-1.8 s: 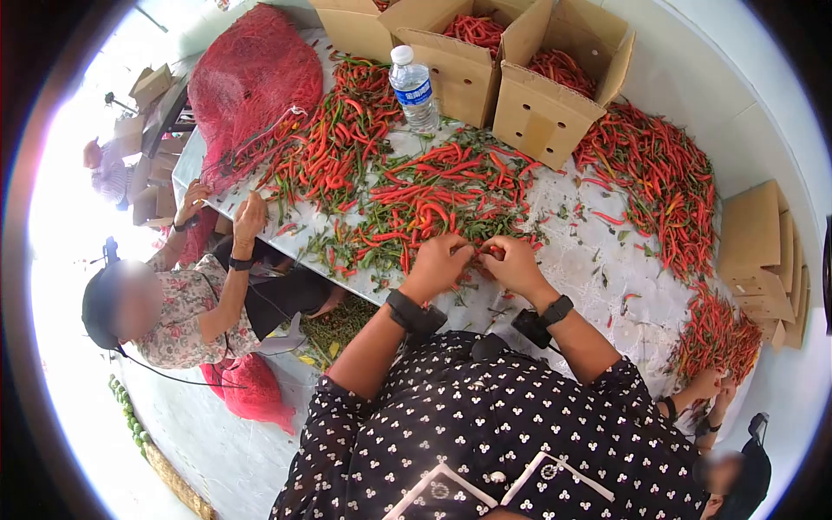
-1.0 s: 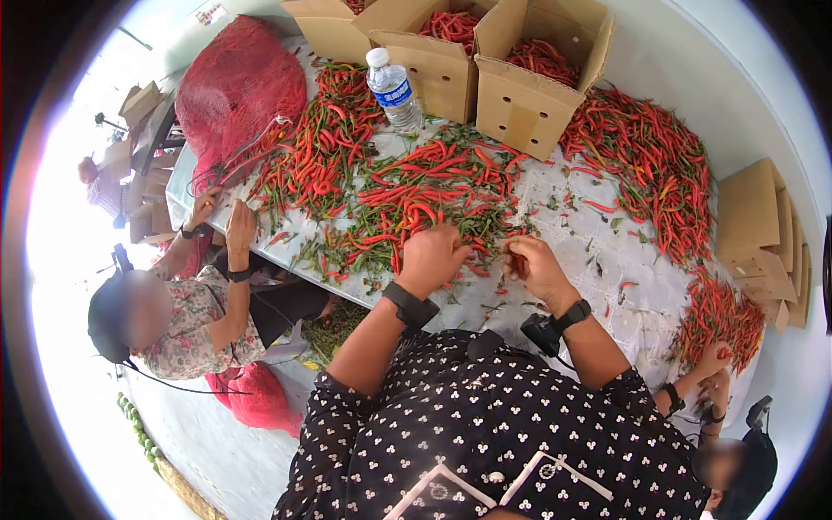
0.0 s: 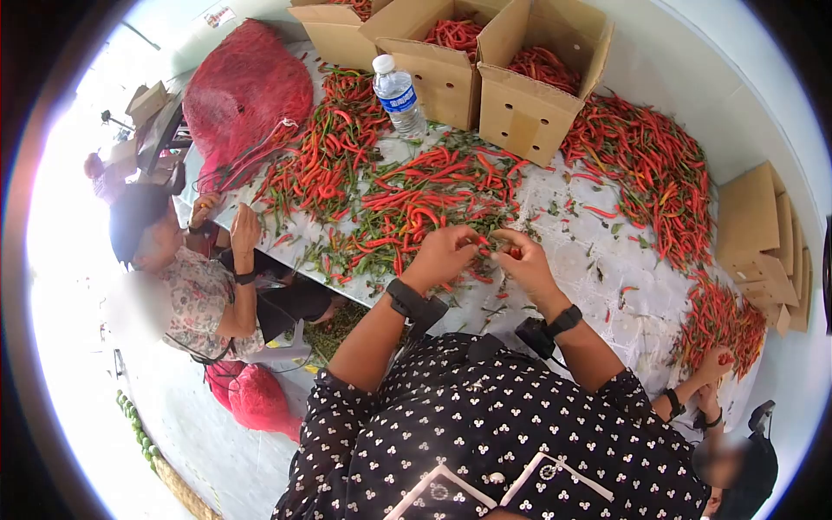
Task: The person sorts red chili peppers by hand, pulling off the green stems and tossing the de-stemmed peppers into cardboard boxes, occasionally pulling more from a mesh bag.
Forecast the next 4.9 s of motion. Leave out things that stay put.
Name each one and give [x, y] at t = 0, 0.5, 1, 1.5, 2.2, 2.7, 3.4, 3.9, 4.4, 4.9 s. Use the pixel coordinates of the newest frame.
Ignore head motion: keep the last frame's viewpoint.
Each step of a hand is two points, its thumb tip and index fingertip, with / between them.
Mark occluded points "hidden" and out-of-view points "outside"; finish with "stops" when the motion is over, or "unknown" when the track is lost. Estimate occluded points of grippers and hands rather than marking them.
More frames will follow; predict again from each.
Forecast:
bunch of red chili peppers: [512, 252] [510, 245] [512, 255] [501, 257] [493, 254] [498, 243] [501, 238] [482, 264] [499, 261] [498, 264]
left hand: [471, 246]/[473, 237] [479, 256]/[475, 259] [451, 248]/[446, 233] [461, 244]/[456, 238] [469, 249]/[468, 239] [467, 242]/[468, 238] [461, 232]/[466, 238] [464, 231]/[467, 230] [444, 252]/[440, 247] [463, 250]/[461, 248]
right hand: [497, 252]/[493, 242] [494, 237]/[491, 235] [511, 229]/[507, 237] [491, 242]/[491, 248] [482, 236]/[479, 233] [484, 229]/[486, 228] [484, 233]/[480, 235] [470, 242]/[466, 246] [489, 241]/[484, 238] [480, 255]/[478, 261]

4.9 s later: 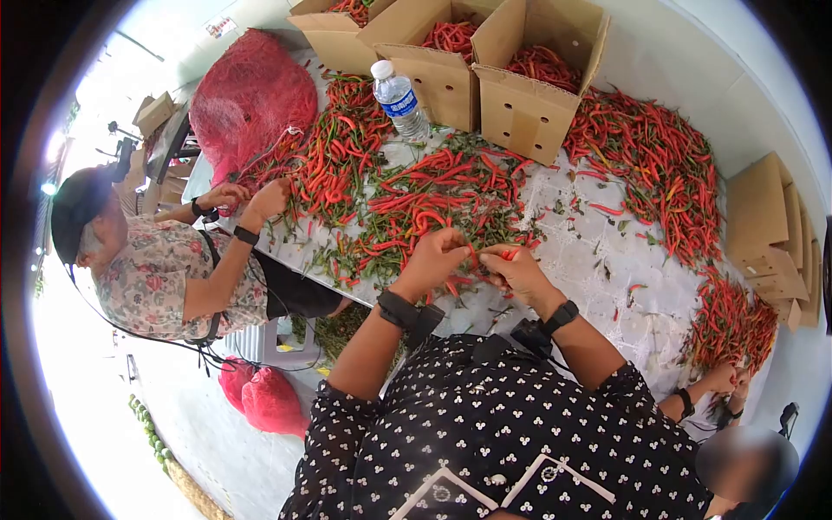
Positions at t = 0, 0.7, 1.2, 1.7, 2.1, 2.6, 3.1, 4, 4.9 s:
bunch of red chili peppers: [502, 264] [501, 279] [514, 278] [515, 263] [505, 257] [521, 262] [502, 252] [589, 377] [504, 270]
left hand: [467, 250]/[465, 249] [460, 244]/[450, 244] [474, 262]/[470, 257] [470, 265]/[466, 260] [482, 269]/[477, 270] [449, 278]/[453, 266] [461, 258]/[458, 257] [426, 284]/[423, 278] [433, 276]/[428, 271]
right hand: [484, 255]/[482, 261] [488, 262]/[491, 271] [506, 256]/[502, 262] [502, 250]/[500, 255] [493, 248]/[493, 251] [522, 237]/[517, 247] [482, 250]/[480, 247] [577, 386]/[583, 390] [488, 279]/[484, 269]

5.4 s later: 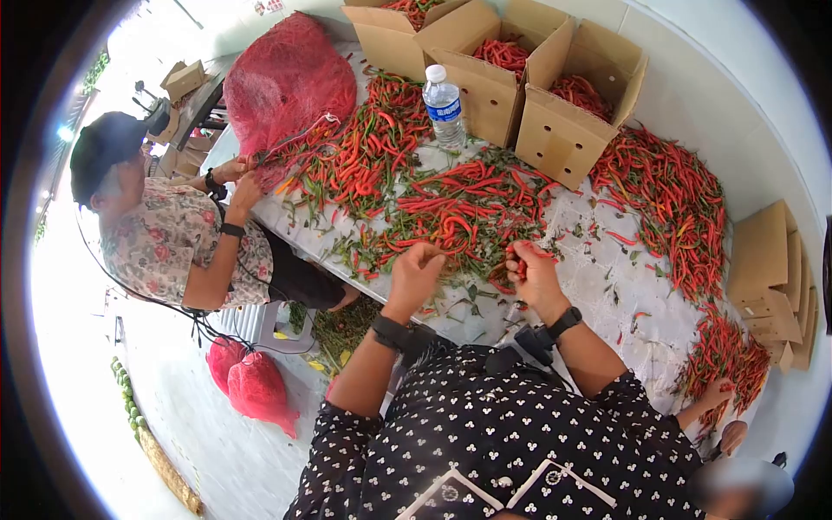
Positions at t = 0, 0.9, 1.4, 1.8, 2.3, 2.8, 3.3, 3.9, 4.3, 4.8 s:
bunch of red chili peppers: [519, 264] [501, 264] [521, 271] [528, 268] [536, 257] [538, 264] [526, 255] [530, 181] [555, 18] hidden
left hand: [445, 260]/[442, 256] [476, 258]/[471, 256] [470, 238]/[453, 245] [478, 242]/[472, 240] [498, 251]/[487, 253] [498, 227]/[498, 224] [497, 241]/[490, 241] [449, 235]/[448, 244] [441, 253]/[435, 264] [434, 258]/[432, 251]
right hand: [515, 245]/[513, 249] [483, 265]/[482, 267] [513, 260]/[508, 265] [520, 250]/[518, 255] [535, 241]/[533, 242] [536, 244]/[530, 246] [507, 255]/[506, 250] [514, 183]/[511, 175] [545, 19]/[545, 15] [483, 11]/outside

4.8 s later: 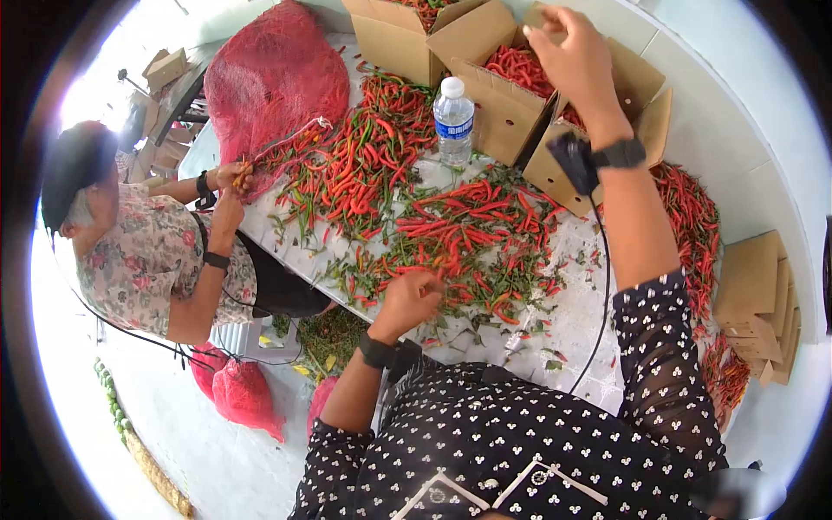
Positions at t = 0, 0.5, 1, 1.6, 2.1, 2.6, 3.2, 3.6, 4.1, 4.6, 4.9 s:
small bunch of red chili peppers: hidden hidden hidden hidden [510, 296] [507, 311] [489, 290] [506, 287] [508, 281] [503, 292] [530, 294]
left hand: [441, 293]/[438, 285] [458, 288]/[456, 282] [451, 292]/[443, 290] [480, 285]/[475, 285] [454, 283]/[446, 286] [459, 301]/[459, 294] [456, 306]/[456, 298] [486, 300]/[480, 301] [482, 287]/[474, 291] [486, 292]/[491, 296] [459, 280]/[452, 288]
right hand: [528, 29]/[541, 13] [484, 271]/[483, 278] [506, 276]/[503, 279] [490, 291]/[486, 289] [502, 294]/[497, 286] [494, 300]/[493, 301] [476, 301]/[480, 286] [493, 282]/[487, 283] [492, 283]/[490, 278] [507, 280]/[500, 282] [517, 293]/[518, 301]

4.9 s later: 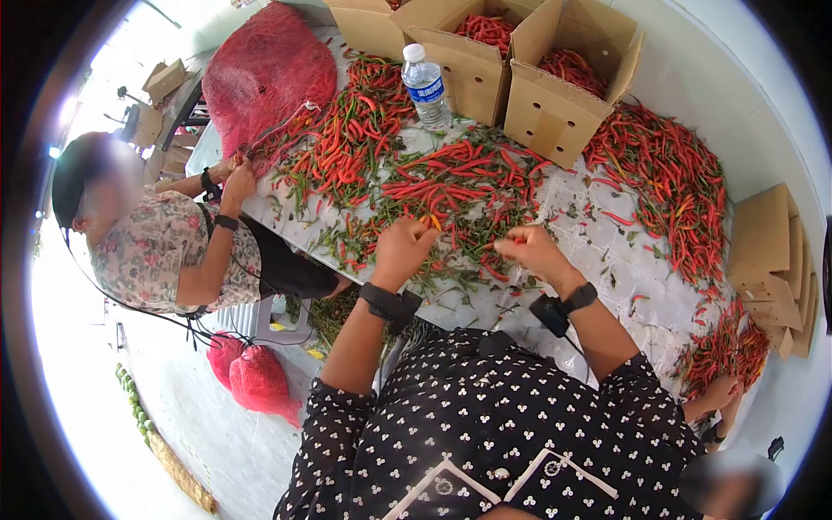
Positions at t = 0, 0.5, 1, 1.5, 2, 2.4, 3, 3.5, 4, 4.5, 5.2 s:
small bunch of red chili peppers: [512, 243] [502, 270] [573, 344] [541, 305] [501, 259] [523, 288] hidden hidden hidden [509, 254] [492, 267]
small orange chili pepper: [435, 222] [435, 222] [435, 222] [435, 222] [435, 222] [435, 222] [450, 224] [463, 226] [478, 238] hidden hidden
left hand: [439, 234]/[434, 242] [454, 246]/[449, 248] [457, 256]/[462, 244] [460, 251]/[460, 241] [480, 255]/[481, 251] [429, 219]/[436, 208] [431, 223]/[435, 210] [457, 241]/[457, 236] [460, 251]/[461, 250] [457, 224]/[451, 214] [448, 252]/[439, 258]
right hand: [498, 243]/[501, 252] [498, 274]/[503, 270] [569, 353]/[573, 349] [564, 427]/[572, 424] [497, 238]/[489, 243] [520, 280]/[518, 297] [564, 390]/[568, 392] [476, 239]/[472, 233] [473, 240]/[476, 243] [502, 230]/[496, 236] [485, 256]/[480, 258]

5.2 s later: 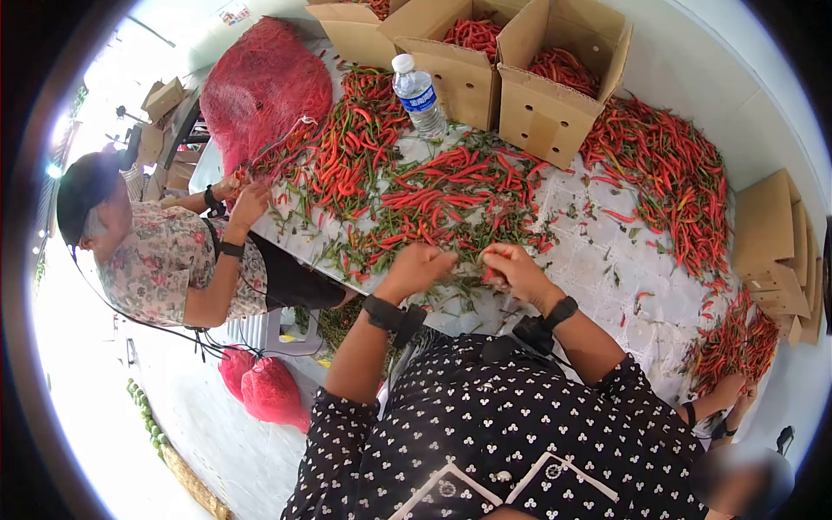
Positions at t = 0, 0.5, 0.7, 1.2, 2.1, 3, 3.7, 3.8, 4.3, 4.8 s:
small bunch of red chili peppers: [493, 272] [499, 263] [490, 245] [484, 263] [497, 274] [478, 246] [496, 264] [494, 268] [474, 258] [490, 269]
left hand: [448, 259]/[440, 265] [451, 225]/[452, 222] [456, 229]/[461, 231] [453, 247]/[456, 255] [433, 297]/[425, 291] [451, 267]/[453, 259] [442, 280]/[446, 273] [443, 281]/[445, 274] [449, 255]/[445, 262] [413, 257]/[402, 262]
right hand: [484, 262]/[480, 264] [485, 251]/[483, 251] [471, 247]/[467, 245] [462, 278]/[463, 274] [487, 244]/[488, 258] [458, 252]/[458, 251] [486, 236]/[487, 246] [484, 241]/[483, 251] [457, 271]/[461, 269] [482, 245]/[477, 255]

